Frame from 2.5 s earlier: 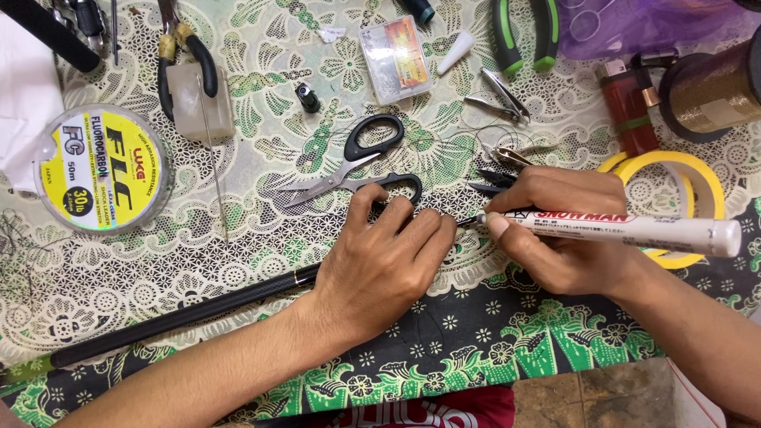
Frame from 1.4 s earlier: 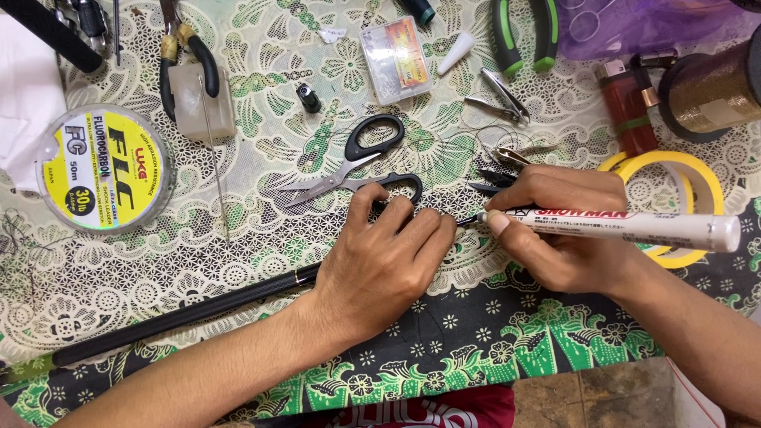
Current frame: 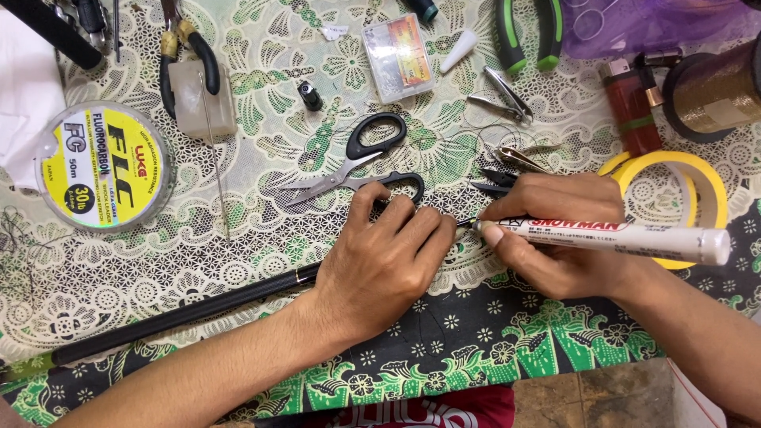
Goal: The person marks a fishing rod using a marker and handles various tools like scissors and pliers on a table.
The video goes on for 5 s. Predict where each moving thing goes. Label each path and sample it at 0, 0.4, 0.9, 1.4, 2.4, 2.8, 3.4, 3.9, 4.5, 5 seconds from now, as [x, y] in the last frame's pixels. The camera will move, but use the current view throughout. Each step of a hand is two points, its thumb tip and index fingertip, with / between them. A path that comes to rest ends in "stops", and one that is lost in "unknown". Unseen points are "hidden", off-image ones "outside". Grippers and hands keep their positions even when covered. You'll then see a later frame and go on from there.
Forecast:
white Snowman marker: [599, 235] [600, 234] [606, 230] [608, 227] [608, 228] [619, 227] [591, 224] [557, 238] [538, 247] [522, 255]
left hand: [442, 217]/[440, 225] [442, 219]/[440, 224] [441, 220]/[441, 225] [440, 220]/[441, 225] [443, 219]/[441, 226] [437, 219]/[440, 228] [439, 219]/[445, 224] [445, 222]/[448, 221] [456, 249]/[450, 213] [435, 254]/[431, 240]
right hand: [485, 219]/[484, 222] [485, 219]/[485, 222] [489, 215]/[490, 220] [493, 210]/[496, 219] [490, 215]/[489, 217] [497, 214]/[491, 206] [520, 193]/[508, 173] [509, 222]/[490, 192] [478, 225]/[471, 204] [460, 228]/[469, 212]

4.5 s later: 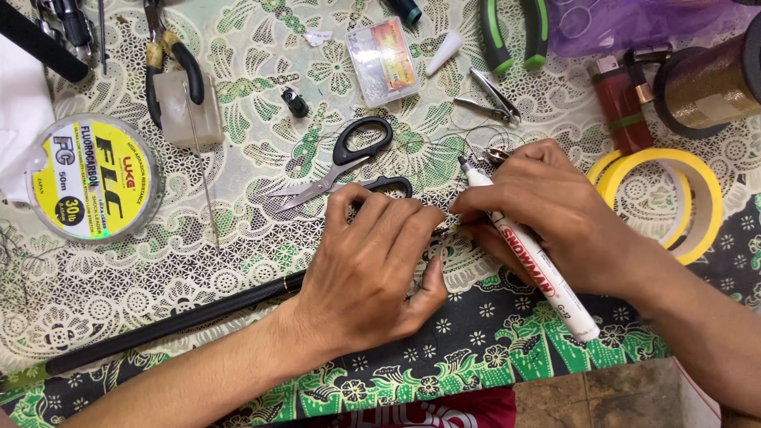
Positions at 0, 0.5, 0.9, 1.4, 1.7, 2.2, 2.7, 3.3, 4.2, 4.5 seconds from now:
white Snowman marker: [526, 250] [509, 258] [523, 245] [540, 237] [559, 225] [524, 245] [533, 233] [482, 250] [517, 238] [521, 244]
left hand: [442, 254]/[436, 218] [421, 259]/[417, 245] [440, 249]/[432, 223] [445, 236]/[432, 222] [432, 230]/[415, 236] [419, 231]/[410, 242] [420, 235]/[426, 221] [436, 249]/[422, 235] [440, 239]/[449, 217] [447, 226]/[454, 221]
right hand: [466, 228]/[457, 207] [448, 231]/[455, 216] [473, 232]/[479, 207] [495, 230]/[504, 203] [516, 225]/[524, 195] [483, 245]/[489, 212] [505, 224]/[500, 203] [479, 219]/[455, 220] [520, 215]/[487, 204] [504, 229]/[492, 208]

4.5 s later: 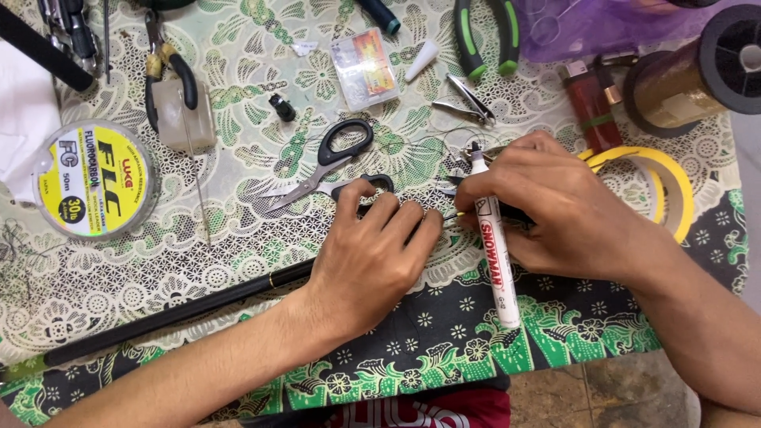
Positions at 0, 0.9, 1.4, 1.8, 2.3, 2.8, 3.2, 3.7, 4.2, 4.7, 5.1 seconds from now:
white Snowman marker: [492, 235] [613, 179] [584, 195] [580, 200] [577, 204] [573, 206] stops
right hand: [477, 222]/[464, 201] [517, 184]/[502, 151] [476, 204]/[474, 202] [475, 199]/[475, 206] [473, 198]/[473, 204] [468, 196]/[469, 206] [472, 202]/[469, 211] [470, 201]/[467, 207] [467, 204]/[468, 207] [469, 199]/[469, 206] [466, 205]/[467, 211]

